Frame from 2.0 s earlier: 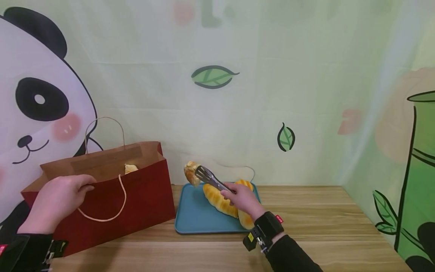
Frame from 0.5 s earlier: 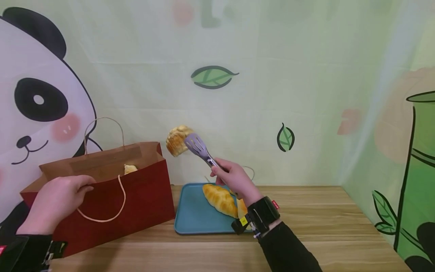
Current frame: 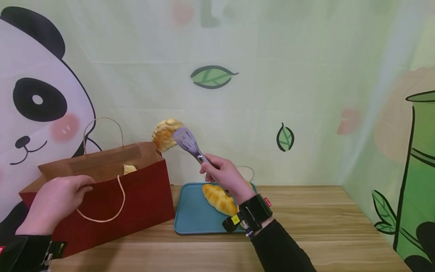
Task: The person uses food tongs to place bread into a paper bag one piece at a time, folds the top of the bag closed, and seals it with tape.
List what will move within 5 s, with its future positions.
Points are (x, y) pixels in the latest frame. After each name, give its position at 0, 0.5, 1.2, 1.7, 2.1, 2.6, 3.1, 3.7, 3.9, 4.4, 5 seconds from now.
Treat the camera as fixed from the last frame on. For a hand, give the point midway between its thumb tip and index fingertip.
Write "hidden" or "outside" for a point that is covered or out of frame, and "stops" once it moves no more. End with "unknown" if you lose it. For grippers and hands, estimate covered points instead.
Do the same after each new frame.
metal food tongs: (195, 151) (182, 155) (168, 159) (163, 161) (165, 160) (178, 160) (190, 163) (203, 165) (208, 166) (218, 168) (231, 174)
round browned pastry: (167, 134) (151, 139) (137, 146) (131, 154) (104, 180) hidden hidden hidden hidden hidden hidden
right hand: (199, 161) (187, 163) (175, 169) (169, 170) (171, 166) (182, 166) (194, 169) (207, 170) (211, 171) (219, 172) (232, 176)

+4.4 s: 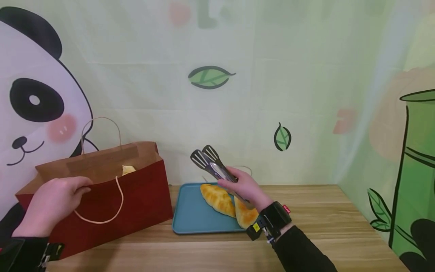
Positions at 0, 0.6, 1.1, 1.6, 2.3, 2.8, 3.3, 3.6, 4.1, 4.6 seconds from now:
metal food tongs: (215, 168) (229, 173) (243, 183) (250, 190) (256, 198) (261, 202) (263, 203) stops
right hand: (217, 172) (230, 176) (241, 187) (247, 190) (255, 199) (260, 202) (263, 207) stops

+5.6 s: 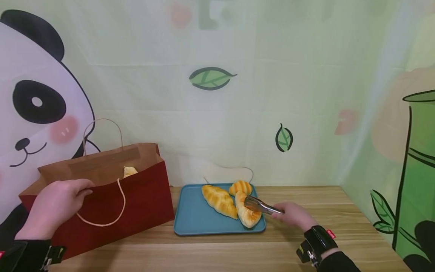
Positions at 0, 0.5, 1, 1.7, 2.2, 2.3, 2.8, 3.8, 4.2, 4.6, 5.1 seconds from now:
metal food tongs: (266, 207) (267, 207) (267, 206) (267, 202) (261, 197) (258, 196) (250, 189) (232, 177) (225, 172) (219, 167) (209, 160)
triangular bread: (247, 210) (248, 210) (247, 209) (246, 201) (239, 196) (237, 195) (230, 188) (210, 175) (203, 170) (196, 164) (186, 157)
right hand: (264, 208) (265, 209) (265, 207) (265, 203) (259, 198) (258, 198) (250, 192) (233, 182) (229, 178) (222, 173) (213, 167)

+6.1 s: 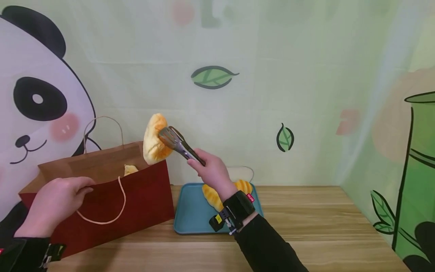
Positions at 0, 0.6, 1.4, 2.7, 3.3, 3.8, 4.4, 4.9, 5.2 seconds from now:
metal food tongs: (181, 147) (168, 148) (151, 154) (182, 160) (195, 162) (203, 166) (213, 176) (218, 186) (220, 191)
triangular bread: (157, 140) (144, 141) (136, 156) (142, 157) stops
right hand: (188, 158) (176, 158) (163, 164) (188, 168) (200, 170) (208, 172) (216, 181) (220, 191) (223, 193)

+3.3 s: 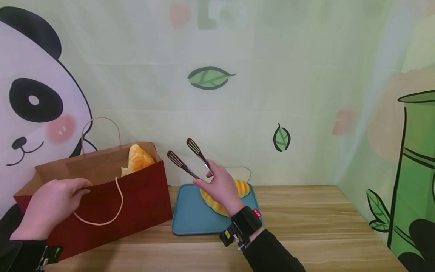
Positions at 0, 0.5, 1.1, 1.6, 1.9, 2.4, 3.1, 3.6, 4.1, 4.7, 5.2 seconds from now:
metal food tongs: (192, 162) (201, 167) (211, 176) (215, 186) (217, 191) (220, 197) (223, 200) stops
right hand: (197, 170) (205, 172) (214, 181) (217, 191) (220, 194) (225, 196) (227, 200) stops

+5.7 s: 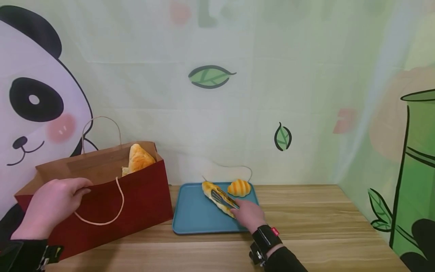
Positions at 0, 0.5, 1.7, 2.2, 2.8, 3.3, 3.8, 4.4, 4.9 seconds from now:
metal food tongs: (226, 201) (229, 200) (231, 196) (229, 190) (223, 182) (219, 171) (212, 160) (200, 153) (189, 151)
long ridged bread: (219, 199) (220, 199) (219, 196) (216, 189) (210, 180) (203, 170) (195, 158) (181, 150) (170, 148)
right hand: (229, 200) (231, 199) (233, 195) (231, 192) (227, 184) (222, 175) (216, 165) (206, 159) (197, 155)

